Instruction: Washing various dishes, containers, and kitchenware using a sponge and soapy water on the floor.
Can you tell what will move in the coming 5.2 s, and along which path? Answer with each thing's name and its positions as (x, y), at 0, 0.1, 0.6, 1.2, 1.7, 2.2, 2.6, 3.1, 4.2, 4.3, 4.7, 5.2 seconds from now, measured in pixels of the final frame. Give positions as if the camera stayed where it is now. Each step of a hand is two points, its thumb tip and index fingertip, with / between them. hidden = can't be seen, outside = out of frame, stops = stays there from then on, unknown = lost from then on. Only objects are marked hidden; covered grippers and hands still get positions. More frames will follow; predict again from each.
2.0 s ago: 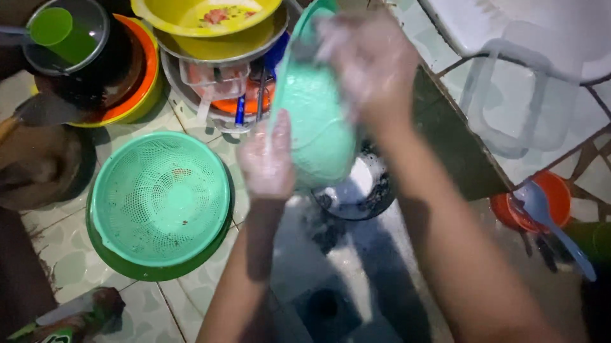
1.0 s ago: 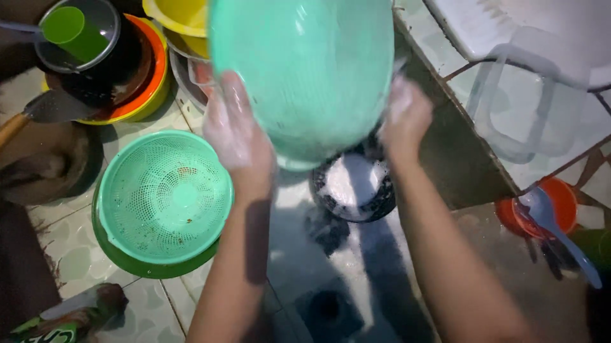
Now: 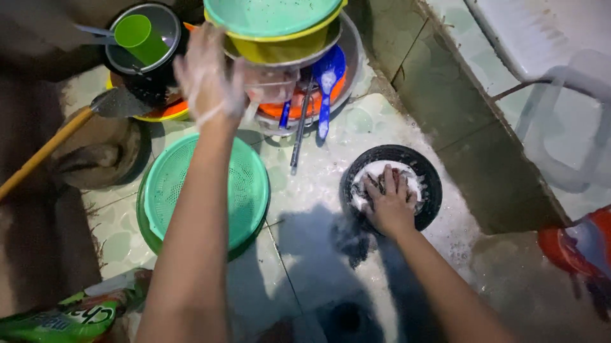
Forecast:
mint green perforated colander: (205, 193) (205, 193) (186, 169) (339, 94) (394, 126) (387, 117) (376, 105) (389, 114) (387, 102) (367, 97) (360, 103) (357, 90)
dark soapy sponge: (385, 186) (384, 183) (382, 182) (395, 116) (367, 178) (371, 165) (332, 169) (358, 154) (338, 156) (341, 165) (350, 192) (359, 218)
left hand: (239, 69)/(221, 32) (202, 102)/(184, 84) (129, 178)/(121, 178) (245, 103)/(259, 110) (318, 117)/(315, 119) (307, 111)/(306, 114) (288, 102)/(291, 119) (301, 109)/(299, 114) (300, 110)/(299, 102) (285, 117)/(294, 107) (256, 121)/(286, 113) (308, 120)/(317, 121)
right hand: (365, 209)/(364, 180) (366, 206)/(365, 179) (375, 195)/(374, 168) (407, 125)/(403, 87) (377, 176)/(359, 167) (391, 163)/(374, 150) (355, 158)/(340, 148) (376, 157)/(362, 145) (347, 192)/(342, 163) (359, 173)/(363, 161) (438, 142)/(427, 139) (371, 222)/(358, 203)

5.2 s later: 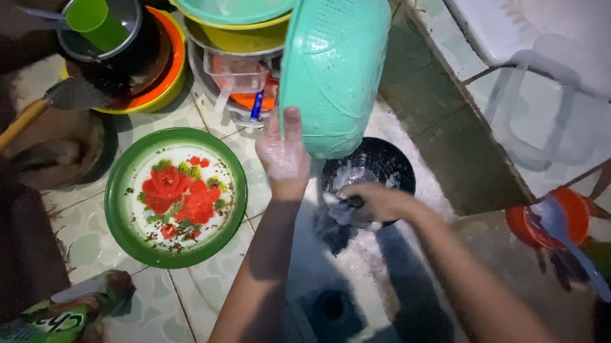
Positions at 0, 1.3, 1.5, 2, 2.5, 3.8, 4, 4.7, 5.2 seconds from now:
mint green perforated colander: (334, 71) (334, 77) (331, 72) (330, 92) (332, 94) outside (250, 8) stops
dark soapy sponge: (344, 207) (448, 64) (430, 75) (390, 87) (356, 129) (376, 187) (357, 191) (362, 185) (363, 181)
left hand: (287, 107)/(297, 109) (239, 109)/(251, 88) (242, 117)/(256, 96) (258, 110)/(274, 101) (258, 107)/(274, 115) (264, 18)/outside (244, 28)/outside (139, 216)/(104, 226) (111, 212)/(106, 223)
right hand: (356, 210)/(342, 192) (444, 80)/(445, 62) (378, 121)/(398, 80) (371, 70)/(383, 63) (363, 85)/(366, 103) (363, 206)/(352, 184) (362, 201)/(348, 187) (353, 204)/(350, 172) (355, 201)/(350, 171)

